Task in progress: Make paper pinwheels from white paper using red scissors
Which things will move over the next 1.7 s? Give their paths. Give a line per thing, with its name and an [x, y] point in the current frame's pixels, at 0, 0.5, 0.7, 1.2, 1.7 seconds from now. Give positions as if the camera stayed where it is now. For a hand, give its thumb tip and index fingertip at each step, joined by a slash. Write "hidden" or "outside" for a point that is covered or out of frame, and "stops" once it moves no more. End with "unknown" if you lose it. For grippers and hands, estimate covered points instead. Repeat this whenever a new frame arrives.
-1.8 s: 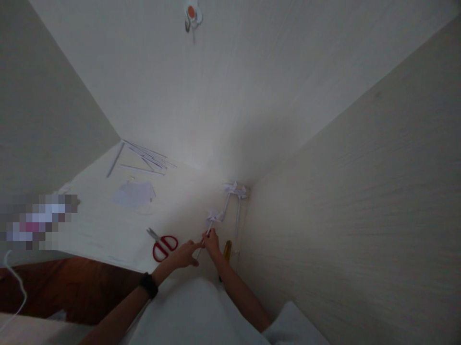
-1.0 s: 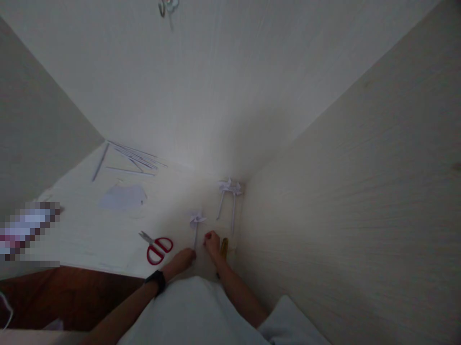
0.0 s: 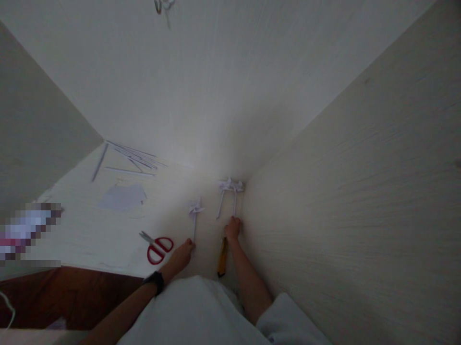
white paper pinwheel: [196, 215] [197, 209] [198, 209] [202, 205] [203, 204]
right hand: [225, 220]/[229, 216] [214, 216]/[216, 211] [215, 215]/[217, 211] [216, 215]/[218, 210] [196, 232]/[197, 227]

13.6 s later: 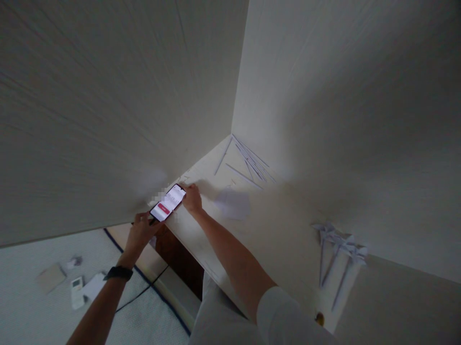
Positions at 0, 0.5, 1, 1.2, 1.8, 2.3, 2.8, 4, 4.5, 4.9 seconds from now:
square white paper sheet: [233, 203] [233, 203] [236, 203] [240, 207] [252, 223] [268, 243] [322, 247] [351, 339] [316, 295] [330, 314]
right hand: [179, 193]/[180, 187] [188, 201]/[190, 195] [250, 237]/[249, 232] [265, 242]/[264, 237] [291, 267]/[287, 264] [305, 260]/[303, 252] [389, 283]/[381, 282] outside outside outside

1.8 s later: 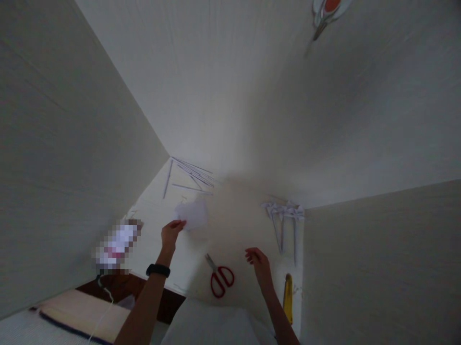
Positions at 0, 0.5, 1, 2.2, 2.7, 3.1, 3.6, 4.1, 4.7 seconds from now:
square white paper sheet: [205, 227] [216, 237] [234, 219] [230, 270] [216, 255] [227, 262] [237, 267] [239, 272] [241, 272]
right hand: [246, 249]/[245, 247] [232, 234]/[232, 229] [254, 220]/[253, 222] [256, 306]/[241, 307] [251, 287]/[263, 267] [221, 305]/[221, 303] [236, 299]/[238, 310] [244, 305]/[246, 328] [246, 305]/[251, 329]

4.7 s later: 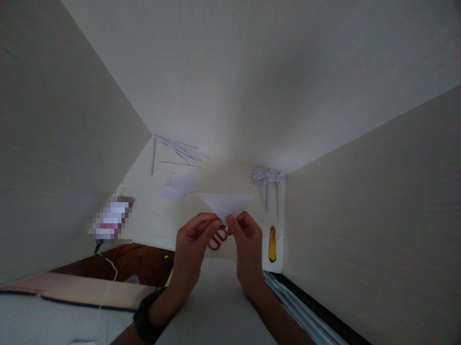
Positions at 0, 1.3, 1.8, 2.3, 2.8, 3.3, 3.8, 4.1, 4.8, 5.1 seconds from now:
square white paper sheet: [225, 204] [225, 207] [222, 206] [223, 206] [224, 206] [220, 206] [219, 207] [215, 220] [203, 218] [198, 218]
left hand: [220, 220]/[219, 221] [223, 220]/[220, 227] [221, 219]/[217, 228] [222, 220]/[220, 226] [222, 218]/[219, 228] [222, 222]/[217, 228] [219, 220]/[215, 226] [207, 220]/[205, 207] [217, 229]/[212, 224] [217, 225]/[210, 222]
right hand: [229, 216]/[233, 231] [227, 218]/[233, 231] [230, 219]/[233, 229] [230, 219]/[234, 230] [229, 220]/[235, 231] [224, 226]/[229, 232] [225, 225]/[229, 231] [223, 232]/[228, 238] [226, 230]/[228, 237] [228, 228]/[226, 233]

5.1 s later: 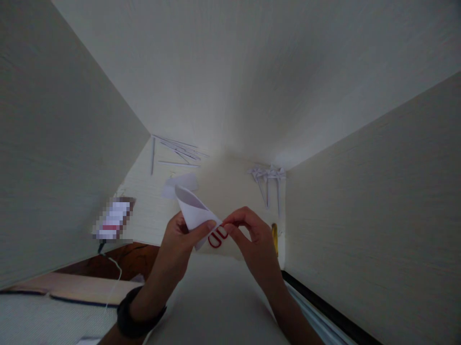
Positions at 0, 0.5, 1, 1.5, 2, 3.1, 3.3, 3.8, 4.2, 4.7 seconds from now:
square white paper sheet: [197, 214] [200, 216] [198, 216] [199, 217] [198, 217] [211, 226] [211, 230] [215, 226] [215, 224] [213, 230]
left hand: [216, 221]/[209, 218] [220, 224]/[212, 220] [221, 223]/[212, 220] [222, 226]/[213, 221] [222, 223]/[212, 220] [208, 219]/[202, 217] [205, 216]/[202, 214] [205, 217]/[198, 216] [203, 214]/[199, 216] [202, 211]/[198, 212]
right hand: [226, 223]/[225, 228] [226, 222]/[227, 230] [224, 224]/[225, 230] [226, 224]/[227, 233] [228, 223]/[227, 229] [232, 223]/[232, 229] [233, 224]/[234, 231] [235, 225]/[237, 231] [235, 226]/[237, 233] [233, 227]/[234, 234]

